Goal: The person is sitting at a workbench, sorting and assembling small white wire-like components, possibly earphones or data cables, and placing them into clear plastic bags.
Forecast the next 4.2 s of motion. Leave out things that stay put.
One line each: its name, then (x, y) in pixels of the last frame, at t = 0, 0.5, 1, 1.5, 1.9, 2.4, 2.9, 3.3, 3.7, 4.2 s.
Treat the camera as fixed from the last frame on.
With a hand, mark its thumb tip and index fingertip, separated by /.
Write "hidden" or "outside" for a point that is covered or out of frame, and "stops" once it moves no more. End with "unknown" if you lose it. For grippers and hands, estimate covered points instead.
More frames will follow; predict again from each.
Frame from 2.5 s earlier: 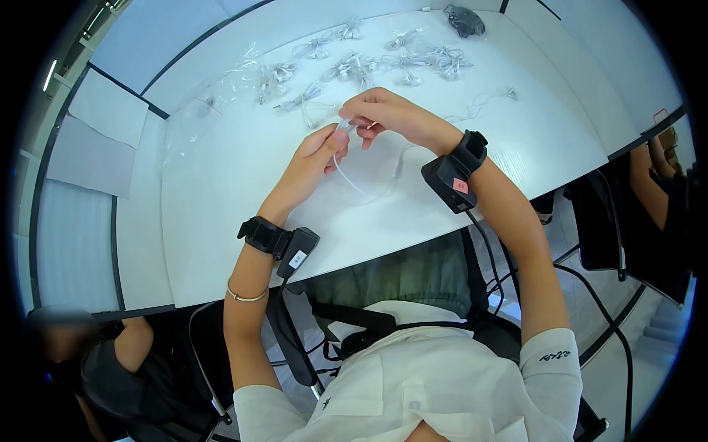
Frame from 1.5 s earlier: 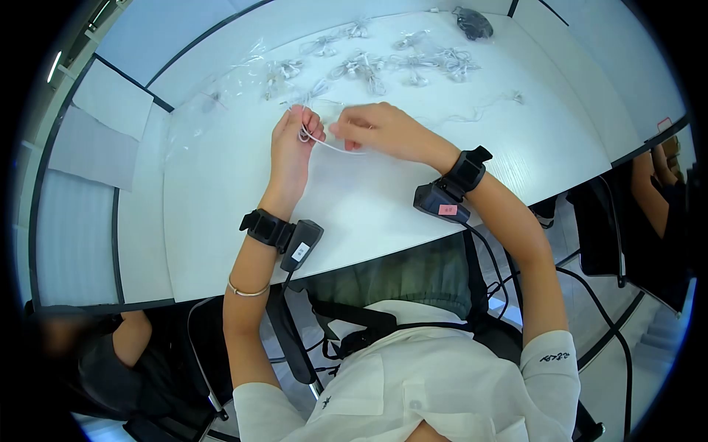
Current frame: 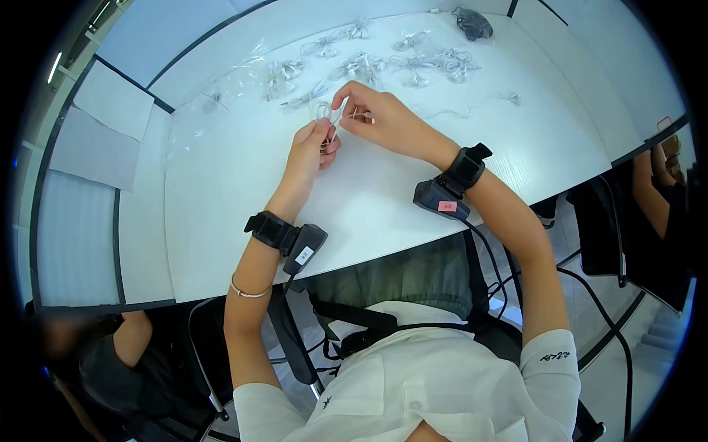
white wired earphones: (331, 126) (336, 126) (341, 121) (319, 114) (329, 111) (333, 115) (339, 117) (342, 121) (347, 123) (353, 125)
left hand: (327, 117)/(334, 136) (333, 119)/(342, 140) (336, 114)/(345, 140) (313, 107)/(322, 127) (321, 107)/(334, 125) (331, 111)/(342, 132) (337, 117)/(346, 139) (342, 119)/(348, 142) (343, 121)/(343, 148) (354, 125)/(354, 149)
right hand: (346, 123)/(341, 109) (346, 110)/(345, 97) (347, 107)/(349, 94) (353, 108)/(354, 100) (346, 113)/(336, 109) (345, 115)/(342, 106) (347, 115)/(350, 104) (354, 115)/(346, 104) (352, 112)/(355, 122) (353, 101)/(360, 121)

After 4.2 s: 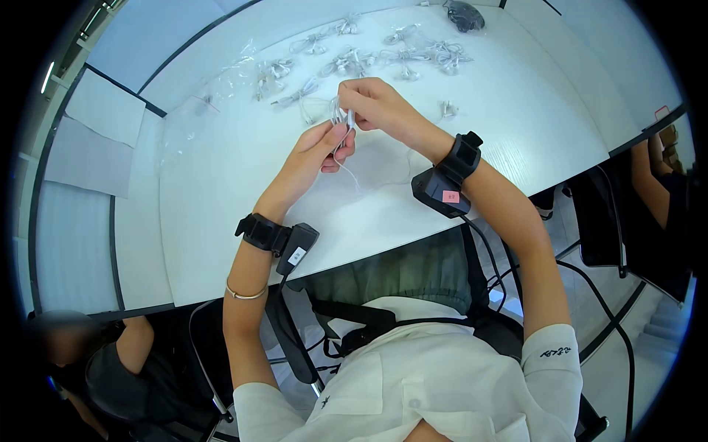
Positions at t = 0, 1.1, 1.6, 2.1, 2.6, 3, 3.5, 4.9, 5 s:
white wired earphones: (342, 122) (335, 117) (333, 113) (336, 107) (336, 108) (337, 110) (336, 110) (327, 120) (325, 123)
left hand: (343, 121)/(344, 146) (328, 117)/(343, 130) (318, 108)/(325, 115) (332, 117)/(332, 112) (332, 116)/(331, 116) (330, 119)/(331, 130) (312, 111)/(317, 127) (336, 127)/(327, 102) (339, 129)/(331, 110)
right hand: (341, 97)/(348, 117) (332, 99)/(354, 113) (331, 99)/(359, 109) (343, 87)/(360, 104) (340, 88)/(357, 103) (338, 87)/(357, 102) (340, 89)/(369, 106) (332, 106)/(357, 115) (328, 108)/(353, 118)

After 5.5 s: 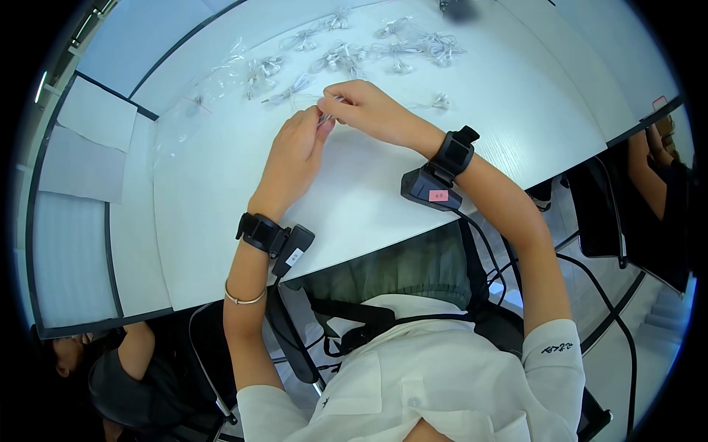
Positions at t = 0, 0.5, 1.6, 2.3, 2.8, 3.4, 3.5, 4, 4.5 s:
white wired earphones: (325, 117) (326, 117) (327, 121) (285, 121) (269, 122) (265, 122) (264, 122) (298, 126) (310, 124)
left hand: (328, 123)/(324, 123) (329, 121)/(327, 122) (325, 110)/(331, 138) (270, 100)/(283, 117) (263, 102)/(269, 117) (258, 106)/(264, 118) (258, 105)/(265, 117) (290, 109)/(304, 122) (306, 110)/(317, 126)
right hand: (321, 103)/(341, 120) (324, 108)/(332, 115) (319, 106)/(317, 105) (305, 135)/(311, 144) (309, 152)/(333, 156) (316, 142)/(336, 151) (318, 126)/(333, 135) (321, 118)/(324, 124) (322, 110)/(327, 115)

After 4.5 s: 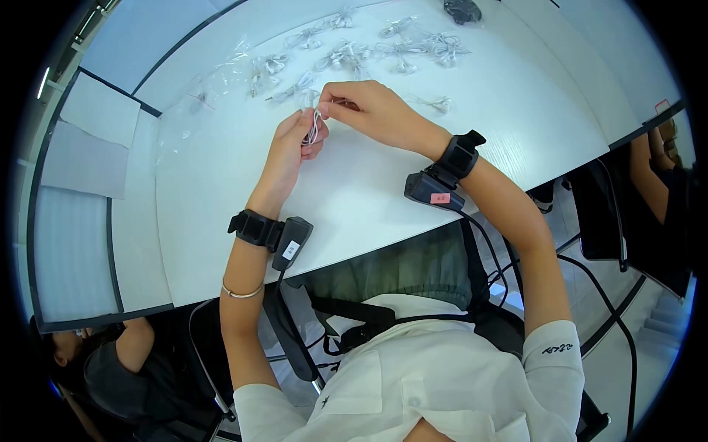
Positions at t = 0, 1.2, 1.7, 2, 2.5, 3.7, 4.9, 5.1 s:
white wired earphones: (313, 122) (267, 119) (296, 125) (298, 124) (310, 127) (320, 122) (334, 124) (313, 105)
left hand: (310, 108)/(321, 125) (261, 101)/(267, 114) (296, 107)/(303, 122) (296, 107)/(307, 123) (307, 109)/(319, 127) (318, 113)/(325, 135) (336, 125)/(328, 148) (313, 110)/(309, 131)
right hand: (326, 108)/(330, 113) (336, 147)/(339, 150) (329, 118)/(333, 118) (325, 128)/(330, 127) (327, 117)/(330, 116) (338, 90)/(343, 82) (324, 104)/(335, 114) (331, 110)/(342, 119)

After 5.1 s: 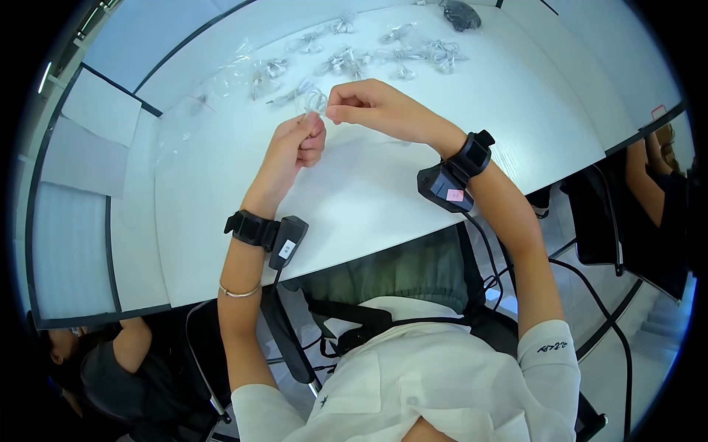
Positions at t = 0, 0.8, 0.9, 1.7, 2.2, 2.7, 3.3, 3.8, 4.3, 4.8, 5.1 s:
white wired earphones: (314, 109) (327, 121) (343, 144) (311, 109) (333, 117) (283, 101) (284, 101) (312, 107) (308, 102) stops
left hand: (314, 114)/(309, 135) (315, 125)/(305, 152) (332, 147)/(316, 171) (312, 117)/(313, 129) (324, 123)/(322, 150) (274, 96)/(283, 118) (276, 97)/(287, 120) (309, 108)/(308, 131) (307, 107)/(314, 117) (308, 105)/(311, 118) (309, 110)/(302, 115)
right hand: (333, 114)/(342, 124) (343, 127)/(352, 136) (347, 134)/(359, 141) (331, 118)/(336, 121) (342, 98)/(348, 103) (337, 101)/(350, 116) (343, 105)/(347, 105) (331, 109)/(330, 127) (330, 111)/(328, 117) (330, 105)/(333, 102) (332, 110)/(336, 106)

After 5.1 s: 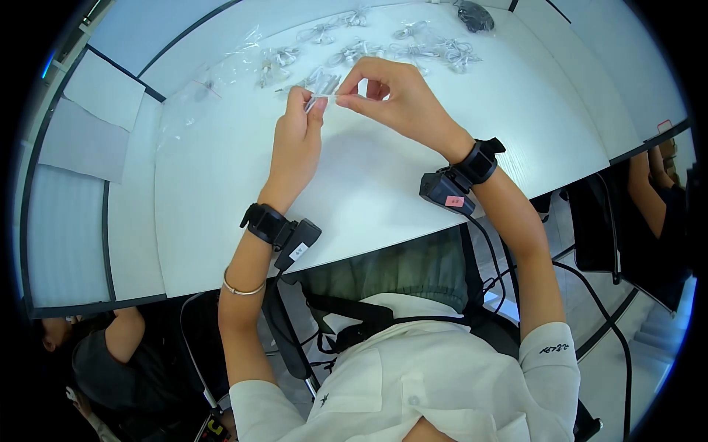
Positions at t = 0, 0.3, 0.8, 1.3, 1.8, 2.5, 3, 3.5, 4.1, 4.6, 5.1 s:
white wired earphones: (320, 94) (320, 99) (320, 93) (322, 92) (320, 94) (343, 115) (342, 136) (336, 121) (336, 114) (323, 103) (325, 105)
left hand: (323, 100)/(314, 105) (322, 103)/(313, 104) (323, 95)/(325, 102) (314, 88)/(322, 105) (311, 91)/(321, 106) (334, 114)/(341, 133) (335, 133)/(342, 151) (327, 111)/(335, 126) (329, 106)/(341, 126) (313, 96)/(320, 118) (317, 97)/(323, 124)
right hand: (348, 101)/(352, 97) (340, 117)/(345, 117) (342, 103)/(353, 109) (341, 107)/(350, 110) (341, 110)/(348, 110) (359, 120)/(359, 113) (356, 131)/(358, 126) (346, 125)/(356, 121) (345, 120)/(349, 118) (336, 112)/(338, 110) (335, 108)/(350, 112)

